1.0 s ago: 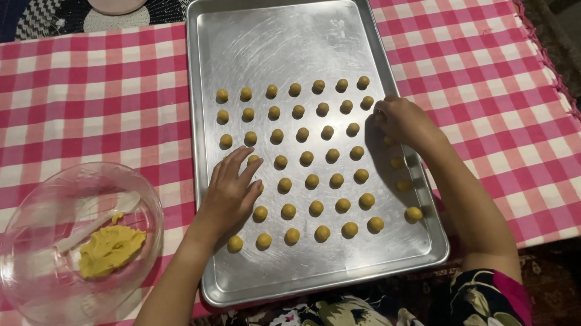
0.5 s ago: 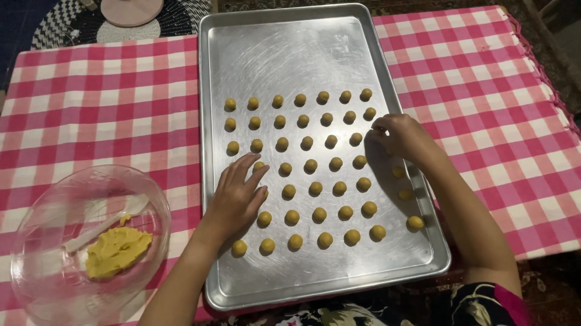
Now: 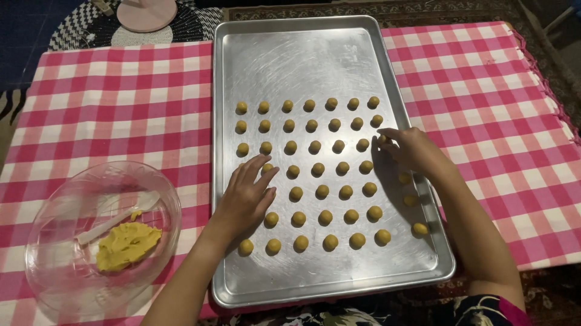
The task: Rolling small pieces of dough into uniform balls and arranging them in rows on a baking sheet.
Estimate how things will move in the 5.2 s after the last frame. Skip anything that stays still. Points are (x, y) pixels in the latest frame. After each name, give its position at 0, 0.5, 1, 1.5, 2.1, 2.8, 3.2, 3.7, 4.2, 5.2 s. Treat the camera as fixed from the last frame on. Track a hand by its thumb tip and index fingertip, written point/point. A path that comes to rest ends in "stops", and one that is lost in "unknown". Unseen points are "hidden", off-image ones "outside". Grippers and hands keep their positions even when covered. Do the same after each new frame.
small yellow dough ball: (410, 199) (410, 199) (410, 199) (410, 199) (410, 199) hidden hidden (407, 193) (406, 197) (398, 199)
small yellow dough ball: (419, 229) (419, 229) (419, 229) (419, 229) (419, 229) (419, 229) (419, 229) (419, 229) (419, 229) (423, 216)
left hand: (273, 187)/(278, 169) (280, 197)/(290, 179) (279, 195)/(287, 177) (279, 195)/(288, 176) (281, 194)/(289, 175) (282, 193)/(289, 177) (282, 192)/(289, 176) (279, 190)/(287, 175) (280, 187)/(287, 171) (281, 185)/(288, 169)
right hand: (388, 150)/(383, 137) (404, 150)/(393, 139) (393, 165)/(387, 153) (394, 170)/(389, 157) (402, 173)/(395, 150) (402, 188)/(398, 178) (398, 191)/(394, 178) (410, 211)/(405, 188) (414, 210)/(407, 196) (424, 231)/(416, 212)

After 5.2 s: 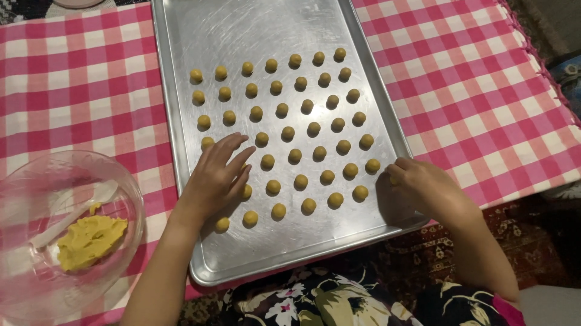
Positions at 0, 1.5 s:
right hand: (400, 194)/(391, 177) (374, 182)/(367, 171)

